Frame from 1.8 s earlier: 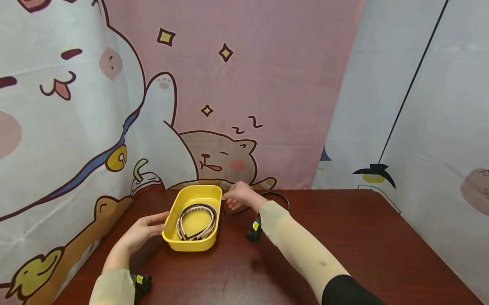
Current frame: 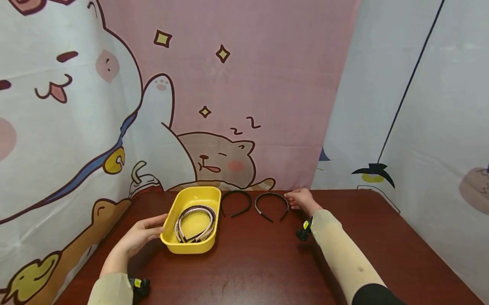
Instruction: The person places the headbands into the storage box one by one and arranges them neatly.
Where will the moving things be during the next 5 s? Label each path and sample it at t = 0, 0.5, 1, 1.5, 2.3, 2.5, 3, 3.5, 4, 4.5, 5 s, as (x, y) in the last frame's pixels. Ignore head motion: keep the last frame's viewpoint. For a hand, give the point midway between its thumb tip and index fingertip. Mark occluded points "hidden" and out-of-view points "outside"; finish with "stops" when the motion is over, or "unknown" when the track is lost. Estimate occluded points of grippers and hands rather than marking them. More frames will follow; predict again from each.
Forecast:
thin black shiny headband: (272, 207) (272, 207) (271, 207) (273, 209) (276, 211) (276, 212) (277, 210) (276, 205) (276, 201) (273, 199) (266, 196)
right hand: (292, 196) (289, 198) (287, 201) (290, 203) (292, 202) (291, 201) (293, 199) (292, 194) (292, 190) (290, 188) (284, 185)

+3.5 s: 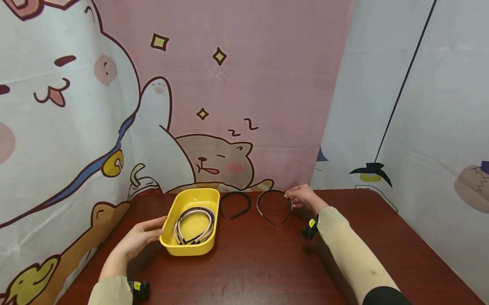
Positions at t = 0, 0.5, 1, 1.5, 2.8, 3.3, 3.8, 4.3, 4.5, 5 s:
thin black shiny headband: (274, 206) (274, 202) (271, 199) (264, 197) (253, 201) (251, 200) (245, 201) (240, 204) (238, 203) (231, 203)
right hand: (291, 195) (290, 191) (288, 188) (282, 186) (271, 191) (269, 190) (264, 191) (258, 194) (255, 194) (249, 193)

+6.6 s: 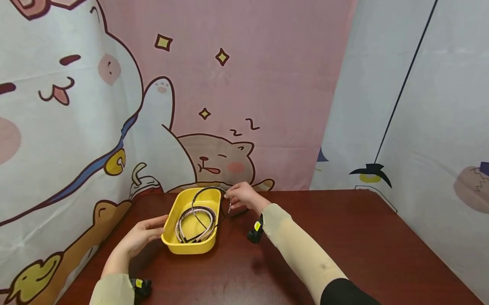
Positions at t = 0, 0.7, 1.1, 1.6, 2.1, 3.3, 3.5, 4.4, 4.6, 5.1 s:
thin black shiny headband: (211, 206) (206, 211) (202, 212) (198, 214) (196, 215) (195, 216) (195, 217) (198, 220) stops
right hand: (230, 196) (224, 198) (221, 199) (218, 201) (216, 202) (214, 205) (213, 204) (219, 200) (227, 196) (246, 195)

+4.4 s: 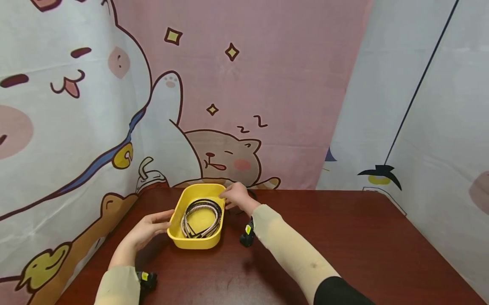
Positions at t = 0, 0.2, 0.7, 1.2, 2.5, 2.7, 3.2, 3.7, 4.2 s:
right hand: (225, 197) (232, 194) (251, 193) (261, 195) (259, 199) (259, 200) (262, 202) stops

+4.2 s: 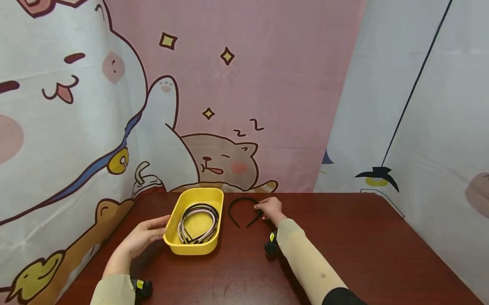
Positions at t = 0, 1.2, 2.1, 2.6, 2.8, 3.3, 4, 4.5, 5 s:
thin black matte headband: (244, 212) (250, 218) (251, 219) (251, 219) (252, 219) (254, 213) (254, 206) (256, 196) (253, 195)
right hand: (262, 206) (266, 208) (267, 209) (267, 208) (268, 207) (271, 201) (273, 194) (274, 184) (273, 183)

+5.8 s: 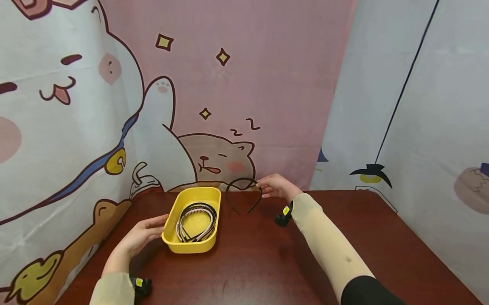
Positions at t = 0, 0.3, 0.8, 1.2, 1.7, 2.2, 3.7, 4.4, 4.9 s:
thin black matte headband: (244, 196) (240, 197) (236, 197) (234, 198) (230, 199) (228, 199) (208, 203) (203, 207) (200, 211)
right hand: (262, 184) (258, 186) (255, 185) (252, 186) (249, 188) (246, 188) (227, 190) (222, 195) (219, 198)

